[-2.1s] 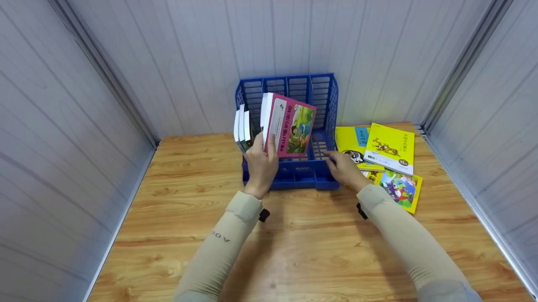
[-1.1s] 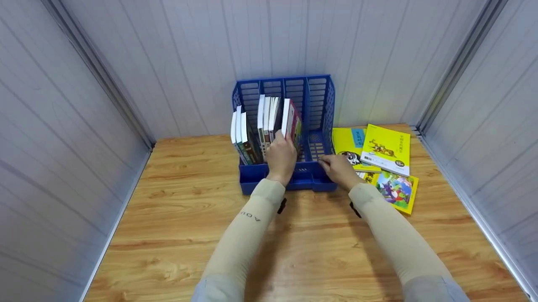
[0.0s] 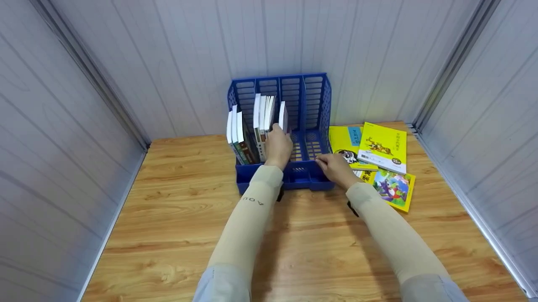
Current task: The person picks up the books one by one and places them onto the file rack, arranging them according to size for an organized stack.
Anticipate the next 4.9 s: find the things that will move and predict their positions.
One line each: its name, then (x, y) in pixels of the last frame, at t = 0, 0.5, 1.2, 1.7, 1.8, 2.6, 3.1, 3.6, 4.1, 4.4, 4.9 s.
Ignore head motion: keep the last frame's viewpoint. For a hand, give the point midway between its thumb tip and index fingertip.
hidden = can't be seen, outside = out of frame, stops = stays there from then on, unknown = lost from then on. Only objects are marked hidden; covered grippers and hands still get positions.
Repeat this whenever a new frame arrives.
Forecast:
golden yellow book with colorful cover picture: (384, 186) (384, 186) (384, 186) (377, 185) (378, 185) (376, 186) (374, 185) (374, 180) (372, 175) stops
left hand: (282, 128) (280, 140) (280, 159) (281, 163) stops
right hand: (312, 159) (312, 159) (330, 155) (358, 168) (364, 173) (373, 188) (371, 197) (373, 191) (375, 180) (372, 175) (371, 170)

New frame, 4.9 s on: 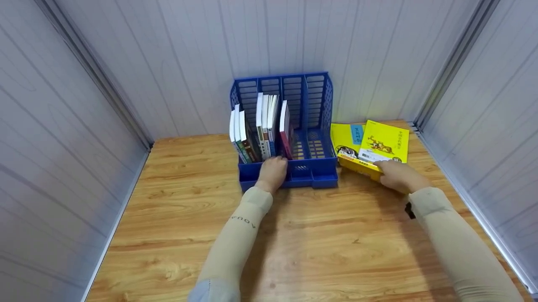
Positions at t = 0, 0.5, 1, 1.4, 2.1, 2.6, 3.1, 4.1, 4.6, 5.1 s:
golden yellow book with colorful cover picture: (372, 171) (371, 170) (368, 162) (364, 153) (343, 138) (329, 149) (317, 154) (289, 128) (285, 130) (291, 130)
left hand: (280, 162) (281, 162) (282, 162) (282, 161) (295, 139) (301, 131) (297, 141) (269, 121) (275, 123) (283, 123)
right hand: (374, 169) (372, 161) (374, 154) (374, 150) (357, 142) (340, 148) (331, 154) (330, 140) (320, 153) (318, 158)

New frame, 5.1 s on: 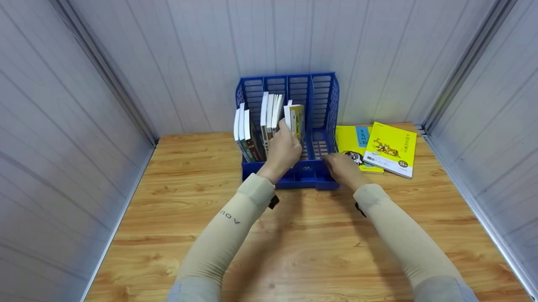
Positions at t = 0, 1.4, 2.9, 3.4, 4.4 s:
left hand: (287, 123) (295, 121) (300, 120) (296, 120) (287, 150)

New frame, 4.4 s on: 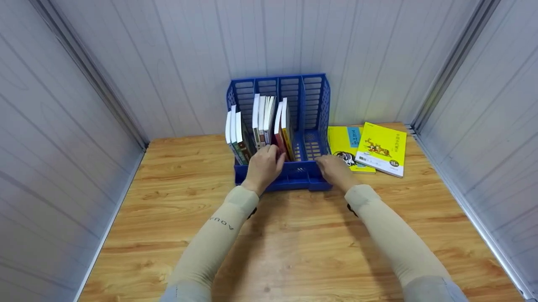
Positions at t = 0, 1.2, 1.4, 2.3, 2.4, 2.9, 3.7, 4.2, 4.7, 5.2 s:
yellow book with white bottom band: (382, 148) (381, 148) (381, 150) (387, 167) (387, 167) (387, 167) (388, 167) (386, 159) (378, 144) (374, 133)
left hand: (279, 152) (279, 163) (278, 163) (279, 164) (279, 164) (278, 164) (278, 164) (278, 165) (279, 162) (279, 157)
right hand: (313, 160) (362, 163) (364, 163) (373, 187) (372, 186) (368, 177) (377, 181) (383, 171) (381, 158) (388, 151)

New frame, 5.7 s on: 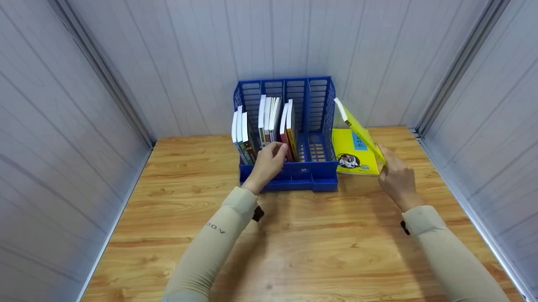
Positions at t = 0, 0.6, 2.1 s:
yellow book with white bottom band: (361, 136) (339, 143) (310, 145)
left hand: (285, 144) (293, 139) (285, 131)
right hand: (381, 153) (367, 158) (340, 153)

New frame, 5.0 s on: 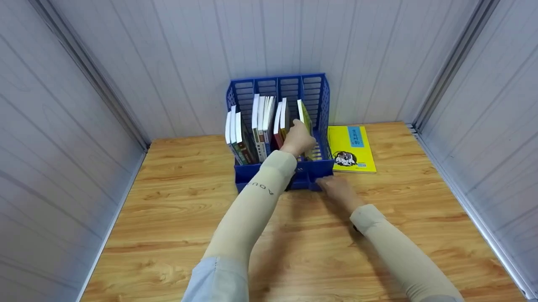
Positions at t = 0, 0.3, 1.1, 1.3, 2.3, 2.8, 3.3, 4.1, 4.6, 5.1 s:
yellow book with blue title label: (351, 148) (351, 148) (351, 148) (351, 148) (351, 148) (351, 148) (351, 149) (357, 164) (359, 168) (359, 169)
left hand: (299, 127) (305, 135) (305, 129) (303, 128) (297, 143) (289, 158) (286, 160) stops
right hand: (316, 183) (316, 184) (317, 184) (317, 183) (341, 164) (344, 167) (345, 172) (359, 189) (363, 187) (375, 183)

